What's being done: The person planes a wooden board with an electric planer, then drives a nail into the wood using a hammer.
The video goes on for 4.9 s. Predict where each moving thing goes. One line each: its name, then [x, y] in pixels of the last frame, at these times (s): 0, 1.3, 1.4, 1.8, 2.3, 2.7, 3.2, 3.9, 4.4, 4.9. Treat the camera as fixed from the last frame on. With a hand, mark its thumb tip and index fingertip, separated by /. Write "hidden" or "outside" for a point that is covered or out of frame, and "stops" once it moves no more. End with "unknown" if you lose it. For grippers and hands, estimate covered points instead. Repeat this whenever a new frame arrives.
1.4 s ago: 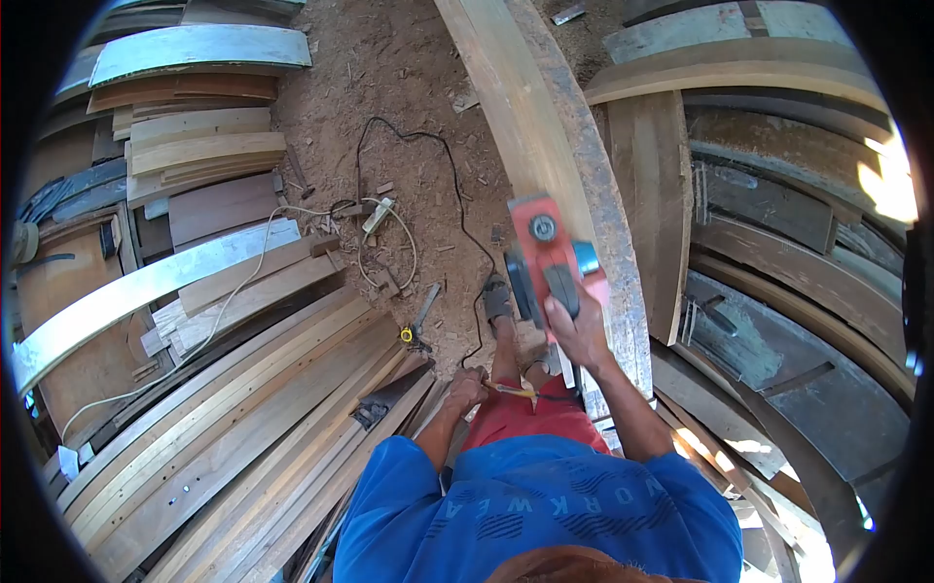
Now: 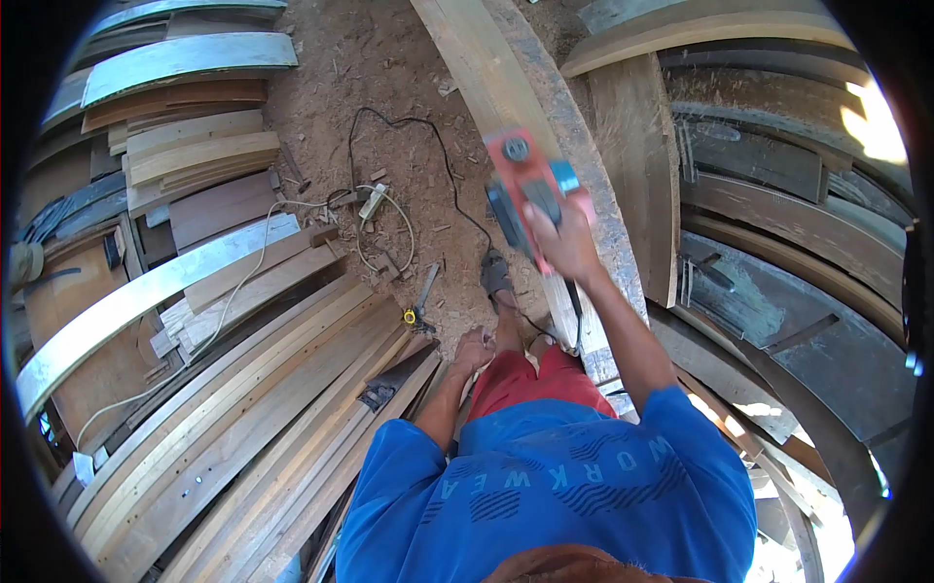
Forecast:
red electric planer: [528, 197] [622, 320] [624, 319] [622, 317] [621, 317] [619, 318] [620, 319] [623, 341] [613, 509] outside
long pale wooden board: [504, 102] [489, 172] [484, 165] [486, 162] [501, 215] [506, 233] [483, 160] [484, 134] [535, 239] outside
black power cord: [451, 182] outside stops
left hand: [490, 342]/[488, 336] [548, 335]/[523, 326] [547, 336]/[522, 329] [549, 342]/[514, 315] [489, 317]/[517, 315] [501, 328]/[524, 318] [555, 345]/[531, 308] [573, 353]/[567, 323] [567, 582]/[640, 497] unknown
right hand: [528, 208]/[536, 214] [627, 335]/[623, 349] [627, 336]/[624, 349] [625, 336]/[620, 341] [625, 334]/[621, 347] [623, 336]/[619, 349] [619, 337]/[616, 348] [615, 373]/[653, 340] [587, 554]/[646, 557] unknown

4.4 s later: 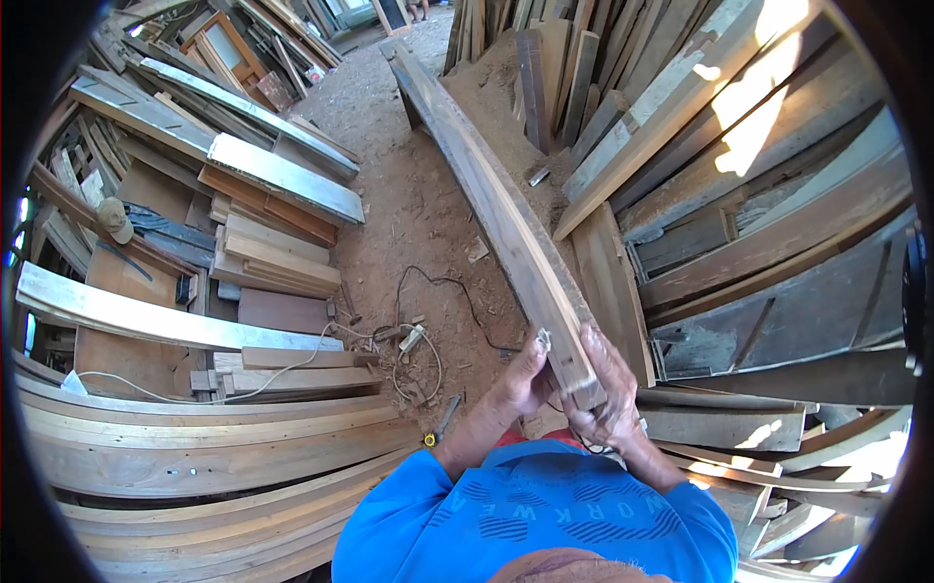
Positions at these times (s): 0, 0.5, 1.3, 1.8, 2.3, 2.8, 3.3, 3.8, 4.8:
red electric planer: [583, 396] [538, 519] [538, 519] [538, 519] [538, 519] [538, 519] [538, 519] [538, 519] [589, 305]
long pale wooden board: [504, 233] [437, 161] [438, 167] [433, 180] [429, 258] [431, 263] [478, 243] [496, 236] [497, 253]
left hand: [536, 346]/[572, 319] [454, 328]/[480, 199] [464, 339]/[494, 214] [449, 335]/[484, 216] [421, 354]/[455, 293] [492, 387]/[515, 319] [546, 396]/[538, 358] [558, 333]/[530, 322] [520, 333]/[506, 349]
right hand: [563, 395]/[586, 335] [467, 338]/[530, 215] [472, 341]/[530, 227] [447, 361]/[514, 245] outside [535, 378]/[526, 322] [542, 388]/[564, 373] [557, 385]/[568, 378] [601, 377]/[607, 377]

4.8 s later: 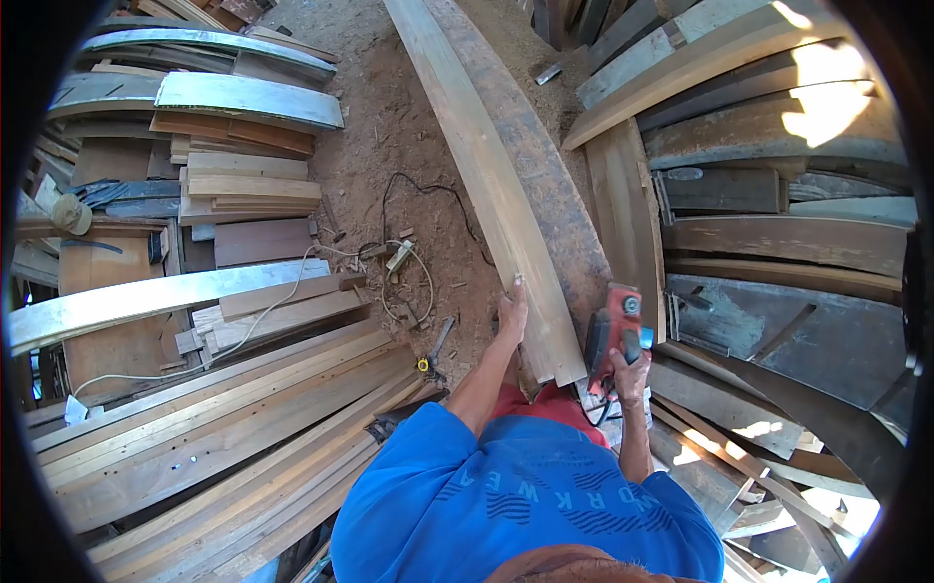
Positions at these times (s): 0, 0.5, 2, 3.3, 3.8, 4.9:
red electric planer: [619, 332] [642, 341] [448, 68] [486, 106] [498, 114] [652, 360]
long pale wooden board: [493, 189] [532, 206] [491, 131] [504, 164] [518, 193] [538, 202]
black power cord: [457, 200] [468, 224] [464, 215] stops
left hand: [519, 280]/[503, 291] [553, 342]/[535, 337] [529, 221]/[513, 221] [551, 273]/[533, 251] [560, 310]/[553, 303] [571, 326]/[548, 319]
right hand: [611, 353]/[617, 351] [637, 354]/[637, 353] [443, 52]/[451, 68] [491, 104]/[497, 118] [497, 111]/[504, 116] [663, 361]/[652, 376]

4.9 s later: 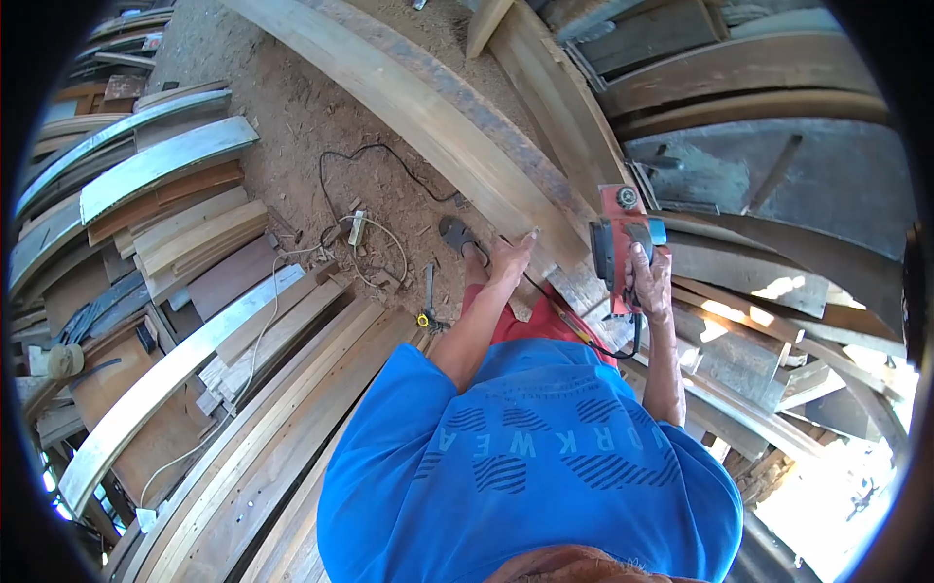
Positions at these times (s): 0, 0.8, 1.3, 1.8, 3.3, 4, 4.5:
red electric planer: [623, 245] [619, 278] [617, 277] [598, 247] [534, 233] [636, 260] [604, 244]
long pale wooden board: [430, 124] [430, 137] [444, 147] [448, 147] [448, 147] [436, 147] [412, 140]
black power cord: [401, 163] [401, 163] [401, 163] [417, 184] [427, 183] outside outside
left hand: [529, 234]/[505, 235] [514, 223]/[469, 209] [541, 279]/[547, 245] [543, 305]/[534, 292] [512, 297]/[504, 291] [556, 231]/[551, 216] [515, 236]/[503, 238]
right hand: [635, 244]/[630, 263] [629, 289]/[624, 299] [626, 290]/[619, 298] [607, 272]/[606, 276] [542, 254]/[547, 239] [647, 269]/[639, 286] [614, 257]/[611, 265]

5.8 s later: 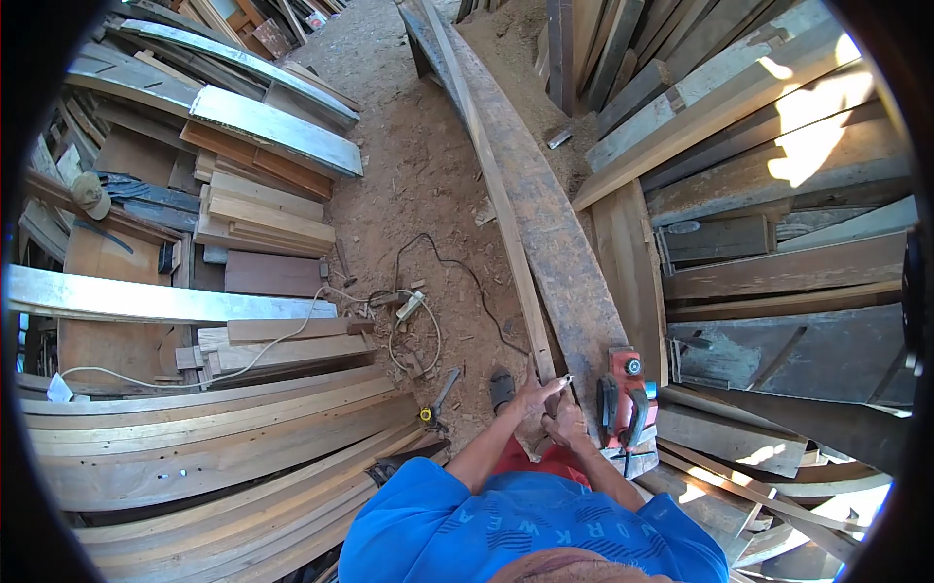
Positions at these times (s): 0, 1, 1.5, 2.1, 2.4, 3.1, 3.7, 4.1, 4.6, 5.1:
long pale wooden board: [501, 211] [454, 252] [441, 189] [478, 181] [493, 179] [467, 225] [455, 295] [468, 267] [477, 259] [479, 263]
left hand: [562, 378]/[544, 357] [457, 411]/[540, 333] [422, 401]/[525, 264] [467, 390]/[553, 255] [470, 388]/[548, 254] [408, 412]/[495, 246] [434, 371]/[514, 343] [491, 374]/[499, 367] [513, 364]/[517, 360] [499, 341]/[532, 360]
right hand: [543, 418]/[564, 390] [515, 564]/outside outside outside outside [504, 565]/[626, 565] [527, 442]/[559, 381] [522, 408]/[518, 402] [532, 405]/[534, 396] [513, 423]/[537, 398]

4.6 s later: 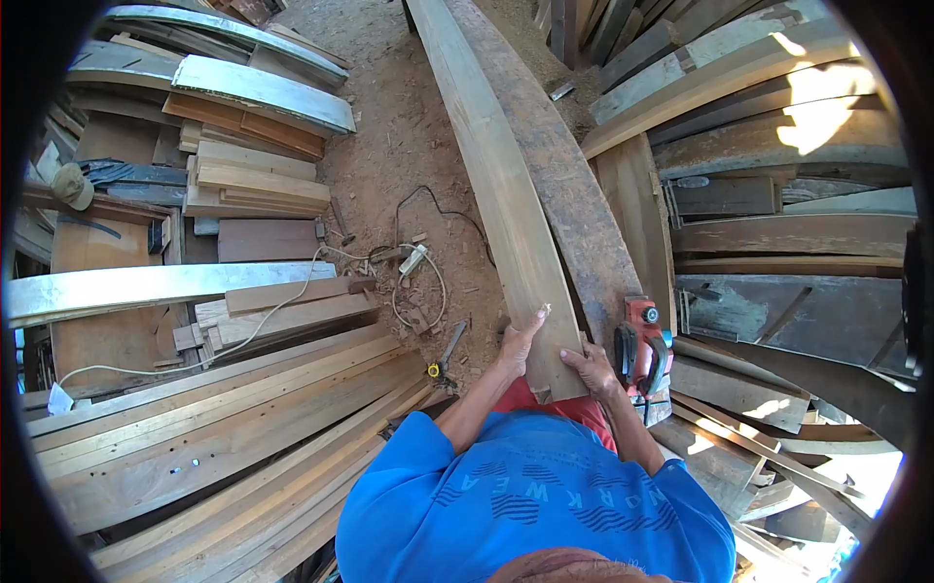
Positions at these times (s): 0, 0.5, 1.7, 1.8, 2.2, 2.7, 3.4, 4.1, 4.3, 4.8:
long pale wooden board: [506, 204] [508, 210] [528, 152] [530, 149] [522, 169] [510, 177] [621, 251] [629, 173] [665, 185] [684, 256]
left hand: [541, 312]/[541, 309] [521, 290]/[555, 308] [601, 270]/[561, 245] [598, 264]/[559, 237] [582, 289]/[547, 263] [555, 278]/[511, 249] [553, 306]/[635, 263] [475, 224]/[626, 163] [482, 226]/[632, 151] [477, 271]/[656, 174]
right hand: [561, 354]/[561, 345] [547, 372]/[568, 346] [598, 342]/[610, 329] [599, 338]/[614, 327] [583, 369]/[599, 360] [561, 360]/[573, 349] [601, 491]/[725, 384] [557, 549]/[875, 421] [582, 578]/[883, 438] outside/[769, 482]

